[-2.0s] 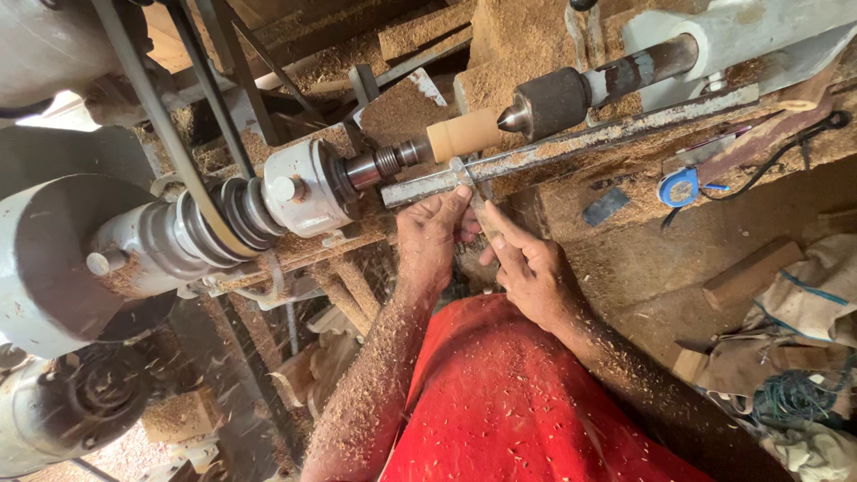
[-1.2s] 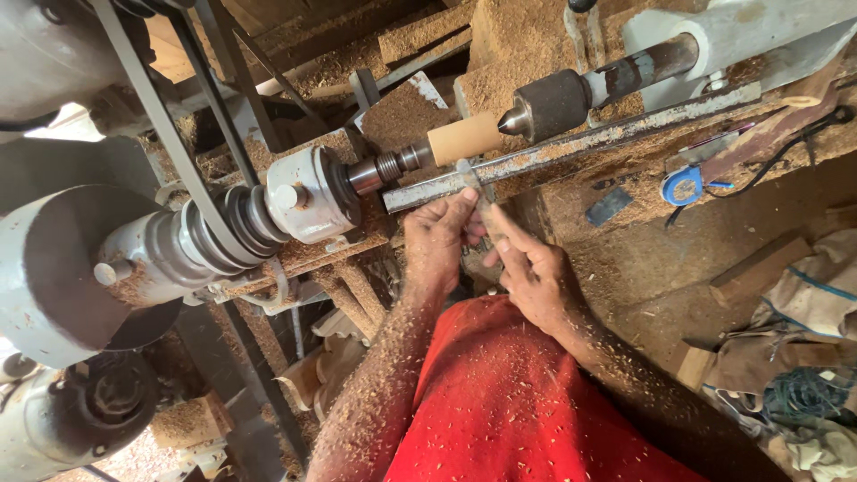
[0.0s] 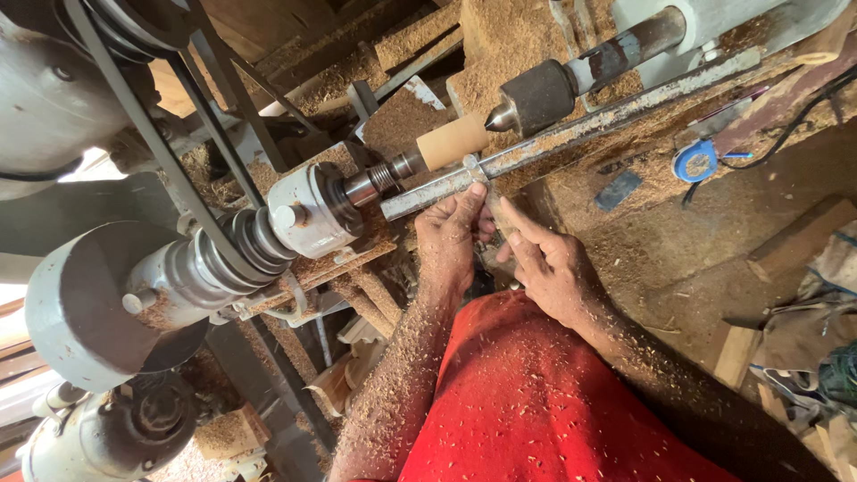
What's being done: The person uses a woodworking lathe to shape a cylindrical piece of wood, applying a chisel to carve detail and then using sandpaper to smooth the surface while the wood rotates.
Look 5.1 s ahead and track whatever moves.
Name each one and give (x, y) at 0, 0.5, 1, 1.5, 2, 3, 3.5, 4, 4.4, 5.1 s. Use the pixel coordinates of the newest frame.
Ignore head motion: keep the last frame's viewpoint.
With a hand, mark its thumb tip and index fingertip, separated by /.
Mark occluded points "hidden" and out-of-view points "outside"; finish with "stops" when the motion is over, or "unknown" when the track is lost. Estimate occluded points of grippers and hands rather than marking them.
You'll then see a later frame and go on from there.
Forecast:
round-nosed metal chisel: (491, 199) (469, 208) (455, 213) (466, 207) (485, 198) (510, 188) (483, 202) (467, 205) (489, 211) (583, 189)
left hand: (476, 189)/(487, 203) (452, 197)/(463, 206) (438, 202)/(450, 212) (450, 196)/(462, 205) (470, 188)/(480, 197) (494, 178)/(502, 195) (464, 191)/(475, 202) (448, 195)/(460, 205) (454, 180)/(457, 192) (509, 101)/(480, 89)
right hand: (512, 239)/(502, 202) (492, 244)/(479, 207) (481, 246)/(468, 210) (490, 242)/(478, 208) (504, 237)/(493, 201) (523, 226)/(515, 189) (502, 237)/(491, 202) (488, 237)/(475, 204) (515, 241)/(500, 203) (587, 212)/(586, 187)

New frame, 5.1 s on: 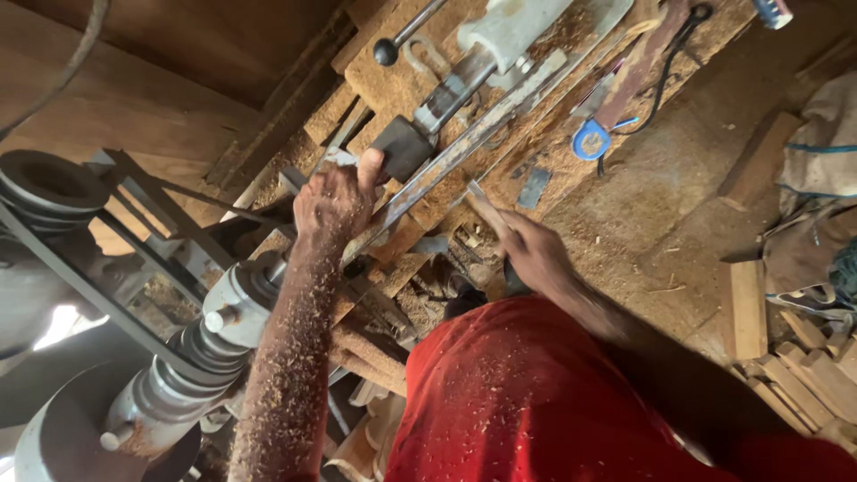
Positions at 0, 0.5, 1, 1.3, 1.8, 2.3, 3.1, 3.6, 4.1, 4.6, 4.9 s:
left hand: (382, 171)/(358, 165) (412, 179)/(377, 186) (377, 19)/(355, 24) (373, 94)/(375, 106) (363, 154)/(367, 179) (350, 156)/(353, 176) (342, 153)/(354, 186) (361, 173)/(358, 184) (357, 188)/(350, 206) (384, 248)/(360, 224) (536, 212)/(531, 210)
right hand: (499, 234)/(493, 211) (551, 85)/(553, 90) outside outside outside (383, 65)/(382, 54) outside/(611, 29) (560, 47)/(563, 28) (649, 90)/(646, 88) (600, 95)/(591, 89) (593, 99)/(568, 92)

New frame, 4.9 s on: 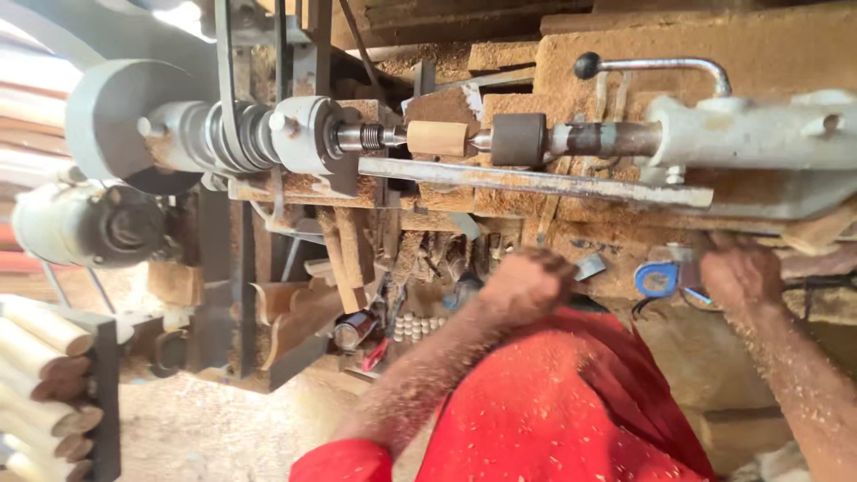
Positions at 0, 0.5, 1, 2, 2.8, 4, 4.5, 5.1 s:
blue tape measure: (656, 278) (656, 278) (652, 289) (490, 255) (374, 212) (392, 129) stops
pink and white pen: hidden hidden (658, 258) (528, 252) (437, 192) (480, 131) (447, 180) (446, 180)
left hand: (572, 277)/(571, 272) (585, 262)/(577, 253) (411, 111)/(394, 146) (431, 254)/(444, 176) (364, 225)/(377, 167) (374, 124)/(378, 107) stops
right hand: (710, 261)/(701, 235) (696, 261)/(699, 250) (676, 283)/(679, 271) (485, 273)/(514, 248) (395, 211)/(404, 212) (469, 151)/(475, 109) (439, 163)/(440, 142) (420, 152)/(431, 152)

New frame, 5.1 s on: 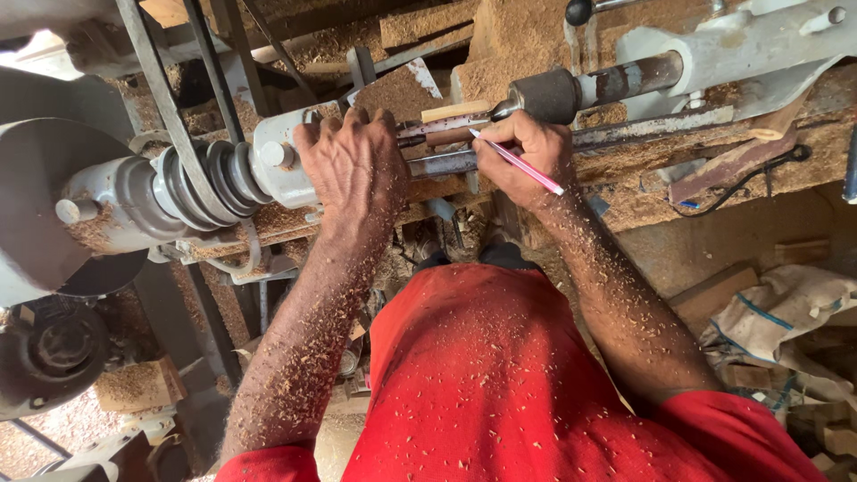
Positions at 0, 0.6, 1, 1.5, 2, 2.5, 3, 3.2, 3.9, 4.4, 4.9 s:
blue tape measure: (399, 135) (394, 137) (398, 137) (398, 139) (397, 139) (396, 137) (399, 138) (399, 134) (605, 213) (712, 192) (636, 196)
pink and white pen: (517, 162) (518, 161) (500, 168) (509, 171) (507, 168) (492, 167) (479, 166) (483, 162) (622, 247) (681, 224) (484, 189)
wooden cylinder workpiece: (455, 122) (455, 122) (455, 122) (455, 122) (455, 122) (455, 122) (455, 122) (455, 122) (455, 122) (483, 128) (455, 115)
left hand: (380, 136)/(375, 126) (380, 140)/(374, 130) (378, 146)/(374, 128) (382, 157)/(378, 134) (383, 150)/(377, 135) (383, 148)/(378, 122) (390, 155)/(378, 121) (391, 158)/(378, 125) (549, 237)/(519, 179) (465, 132)/(452, 108) (395, 96)/(384, 109)
right hand: (477, 145)/(490, 140) (473, 143)/(486, 142) (456, 151)/(469, 148) (470, 148)/(484, 145) (468, 146)/(481, 143) (450, 143)/(461, 146) (440, 148)/(450, 143) (445, 147)/(454, 143) (591, 233)/(623, 218) (683, 224)/(681, 193) (493, 205)/(494, 170)

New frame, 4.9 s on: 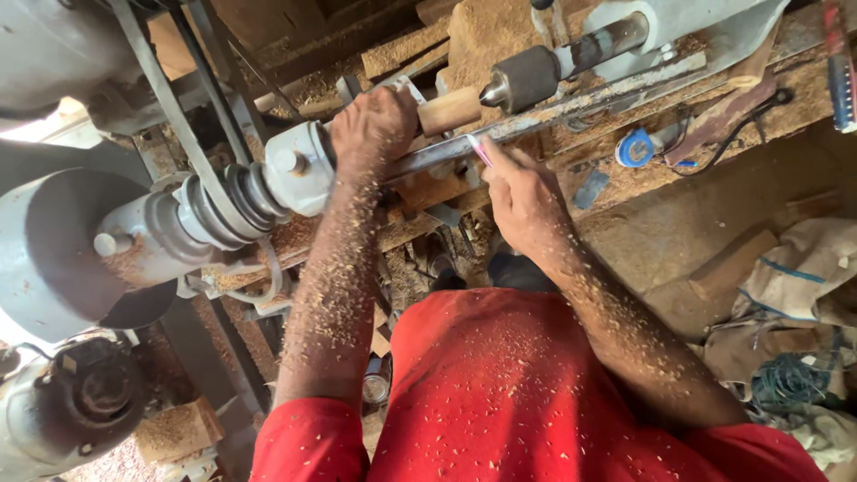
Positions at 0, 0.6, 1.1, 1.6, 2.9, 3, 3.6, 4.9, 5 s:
pink and white pen: (481, 153) (468, 144) (468, 142) (461, 146) (469, 144) (472, 143) (457, 155) stops
left hand: (389, 95)/(381, 111) (403, 103)/(394, 101) (397, 113)/(386, 97) (393, 98)/(380, 107) (401, 96)/(384, 133) (399, 96)/(387, 121) (384, 114)/(380, 99) (391, 101)/(385, 91) (399, 99)/(390, 114)
right hand: (491, 167)/(487, 133) (474, 167)/(472, 141) (475, 164)/(475, 139) (468, 163)/(465, 140) (468, 159)/(466, 136) (471, 161)/(470, 138) (457, 179)/(455, 154) (449, 173)/(445, 147) (447, 171)/(444, 147)

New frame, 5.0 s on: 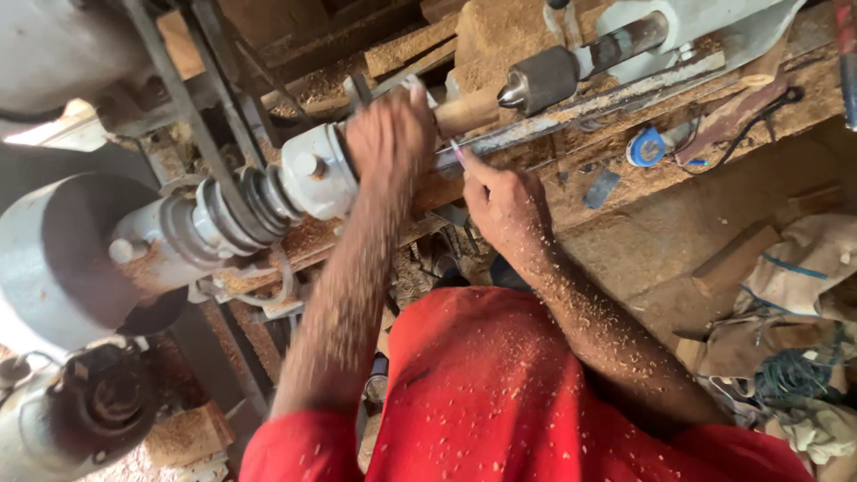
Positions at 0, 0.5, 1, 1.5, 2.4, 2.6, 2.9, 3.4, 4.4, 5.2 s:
pink and white pen: (459, 155) (460, 152) (461, 144) (489, 147) (639, 143) (622, 164) stops
wooden cylinder workpiece: (467, 111) (470, 110) (471, 104) (502, 105) (462, 116) stops
pointed metal chisel: hidden hidden hidden hidden hidden (728, 158) (662, 161) (611, 164) (521, 170) (516, 165)
left hand: (412, 99)/(402, 114) (424, 104)/(408, 134) (416, 88)/(407, 107) (442, 90)/(426, 121) (601, 174)/(635, 132) (681, 175)/(720, 120) (642, 188)/(645, 168) (486, 340)/(481, 336) (503, 142)/(519, 162) (499, 139)/(514, 163)
right hand: (468, 174)/(464, 149) (468, 170)/(464, 147) (468, 169)/(467, 145) (495, 168)/(495, 148) (618, 166)/(616, 177) (732, 169)/(738, 182) outside outside (543, 208)/(533, 172) (537, 201)/(526, 168)

